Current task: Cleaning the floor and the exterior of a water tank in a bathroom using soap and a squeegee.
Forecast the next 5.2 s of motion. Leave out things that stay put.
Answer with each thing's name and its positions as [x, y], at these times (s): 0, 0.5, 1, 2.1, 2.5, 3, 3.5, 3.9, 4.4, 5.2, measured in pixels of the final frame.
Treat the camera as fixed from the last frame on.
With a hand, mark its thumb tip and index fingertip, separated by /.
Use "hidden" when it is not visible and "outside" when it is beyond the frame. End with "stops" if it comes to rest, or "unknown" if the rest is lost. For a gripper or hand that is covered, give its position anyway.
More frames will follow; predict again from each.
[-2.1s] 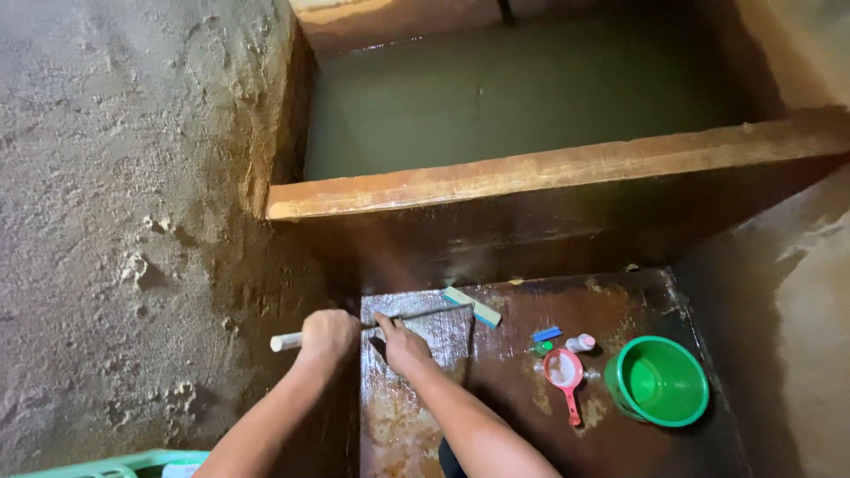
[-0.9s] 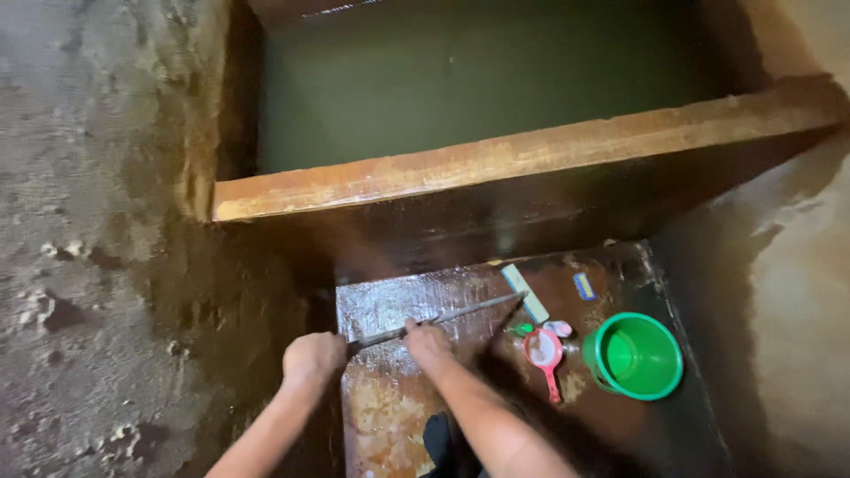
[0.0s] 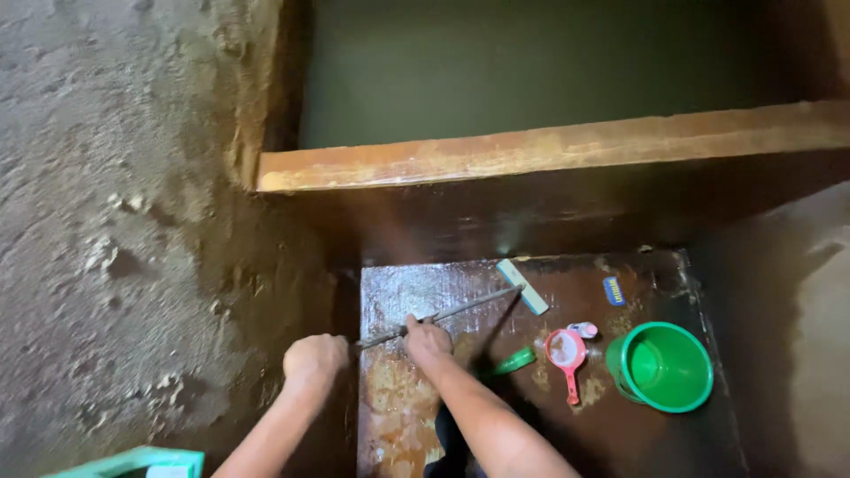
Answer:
long-handled floor squeegee brush: [441, 316] [430, 333] [463, 368] [524, 348] [415, 371] [416, 387] [516, 397] [540, 388] [504, 420] [494, 379]
left hand: [337, 347]/[334, 356] [337, 406]/[335, 411] [373, 450]/[371, 454] [448, 410]/[447, 417] [331, 451]/[332, 454] outside/[393, 448] [553, 477]/[541, 464] [559, 411]/[559, 398] [523, 451]/[520, 435] [519, 409]/[512, 398]
right hand: [410, 330]/[411, 325] [413, 359]/[407, 348] [441, 375]/[436, 366] [508, 368]/[506, 351] [403, 389]/[400, 366] [416, 407]/[415, 402] [531, 423]/[512, 401] outside/[539, 444] outside outside

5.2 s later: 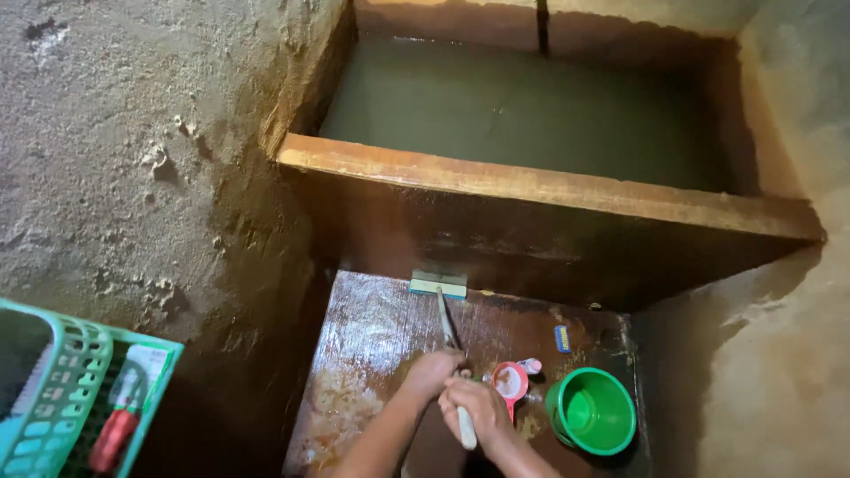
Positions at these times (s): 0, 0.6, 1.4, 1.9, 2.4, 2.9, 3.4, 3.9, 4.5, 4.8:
long-handled floor squeegee brush: [449, 339] [440, 364] [395, 358] [376, 364] [368, 338] [361, 377] [358, 336] [335, 384] [321, 384] [311, 374]
left hand: [464, 377]/[460, 370] [450, 398]/[449, 393] [415, 398]/[408, 391] [398, 405]/[389, 398] [384, 367]/[383, 366] [377, 420]/[369, 414] [374, 362]/[373, 370] [351, 424]/[344, 417] [343, 412]/[342, 409] [331, 407]/[323, 405]
right hand: [446, 411]/[454, 415] [425, 453]/[448, 452] [378, 450]/[400, 448] [366, 448]/[387, 445] [350, 425]/[368, 422] [351, 470]/[368, 464] [336, 424]/[355, 419] outside/[334, 477] outside/[318, 474] outside

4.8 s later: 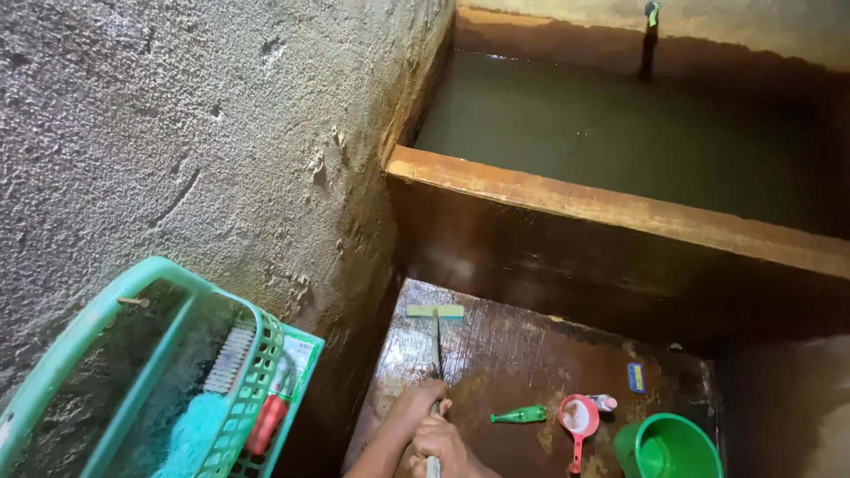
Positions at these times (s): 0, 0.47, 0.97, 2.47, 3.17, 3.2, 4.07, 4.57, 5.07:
long-handled floor squeegee brush: [436, 366] [429, 368] [425, 361] [491, 387] [512, 413] [513, 412] [544, 411] [551, 422] [565, 380]
left hand: [446, 402]/[438, 399] [429, 394]/[430, 392] [426, 388]/[426, 394] [512, 432]/[510, 420] [555, 466]/[551, 454] [558, 462]/[553, 450] [611, 468]/[606, 455] outside/[620, 469] [626, 424]/[625, 414]
right hand: [412, 461]/[427, 461] [399, 459]/[419, 456] [401, 462]/[417, 456] [469, 467]/[489, 470] outside outside outside [617, 477]/outside [628, 451]/[644, 463]

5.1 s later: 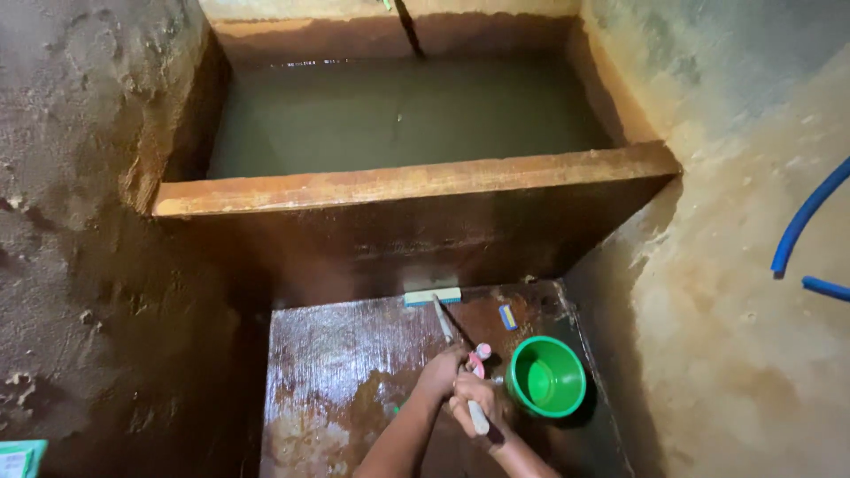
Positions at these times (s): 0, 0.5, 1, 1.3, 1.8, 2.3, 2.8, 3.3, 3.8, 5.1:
long-handled floor squeegee brush: [449, 339] [448, 384] [430, 327] [375, 320] [297, 321] [254, 346] [237, 361] [188, 398] stops
green plastic bucket: [545, 377] [545, 377] [545, 377] [545, 377] [545, 377] [545, 377] [545, 377] [545, 377] [545, 377] [524, 369]
left hand: [470, 370]/[469, 360] [471, 421]/[471, 411] [415, 315]/[423, 308] [350, 327]/[343, 316] [235, 338]/[240, 326] [210, 363]/[189, 350] [179, 370]/[163, 366] [296, 331]/[287, 325] [447, 319]/[440, 306] [497, 359]/[496, 332]
right hand: [453, 406]/[469, 410] [477, 440]/[500, 452] [400, 312]/[413, 322] [317, 310]/[314, 307] [107, 334]/[105, 315] outside [8, 390]/[6, 358] [258, 316]/[264, 293] [448, 320]/[455, 308] [543, 396]/[568, 387]

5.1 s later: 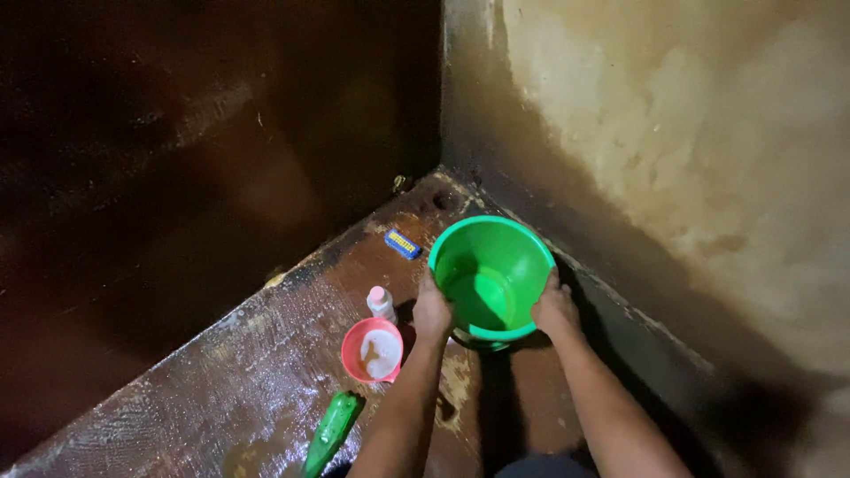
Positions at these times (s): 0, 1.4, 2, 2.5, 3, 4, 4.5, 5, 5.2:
green plastic bucket: [490, 280] [659, 390] stops
white bottle with pink cap: [381, 305] [381, 305] [404, 311] [461, 310] [551, 341] [561, 371] stops
pink dipper with soap: [373, 352] [373, 352] [373, 352] [373, 352] [373, 352] [390, 377] [440, 371] [497, 373] [512, 393]
left hand: [450, 296]/[423, 262] [516, 333]/[499, 294] [395, 325]/[380, 309] [454, 315]/[445, 311] [544, 349]/[535, 347] [360, 368]/[347, 344] [412, 367]/[411, 363] [466, 364]/[463, 364] [465, 358]/[456, 358]
right hand: [538, 300]/[558, 266] [559, 322]/[583, 284] [400, 317]/[399, 288] [459, 311]/[468, 294] [558, 341]/[567, 317] [414, 369]/[411, 339] [473, 360]/[463, 330] [521, 365]/[520, 340] [506, 343]/[500, 324]

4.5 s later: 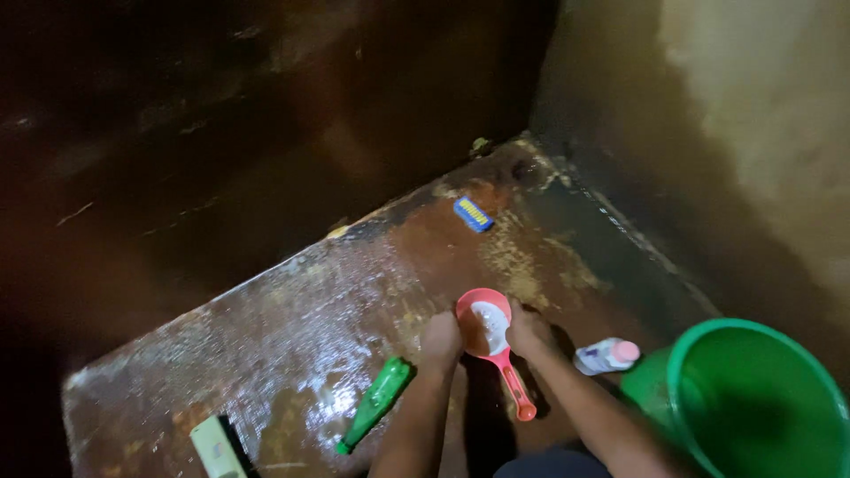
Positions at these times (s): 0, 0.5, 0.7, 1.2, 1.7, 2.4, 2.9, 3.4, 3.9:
pink dipper with soap: [485, 328] [545, 339] [560, 361] stops
green plastic bottle: [376, 402] [376, 402] [376, 402] [376, 402] [373, 428] [415, 364] [541, 299] [599, 293] [604, 305]
left hand: [454, 321]/[453, 317] [509, 328]/[505, 328] [510, 320]/[501, 320] [402, 307]/[388, 282] [364, 413]/[364, 406] [427, 355]/[415, 347] [542, 297]/[534, 277] [595, 289]/[588, 277] [490, 241]/[489, 217]
right hand: [518, 324]/[511, 293] [569, 337]/[571, 312] [557, 313]/[553, 293] [422, 300]/[421, 277] [395, 390]/[381, 377] [439, 361]/[423, 342] [542, 292]/[538, 276] [593, 291]/[599, 271] [525, 244]/[536, 221]

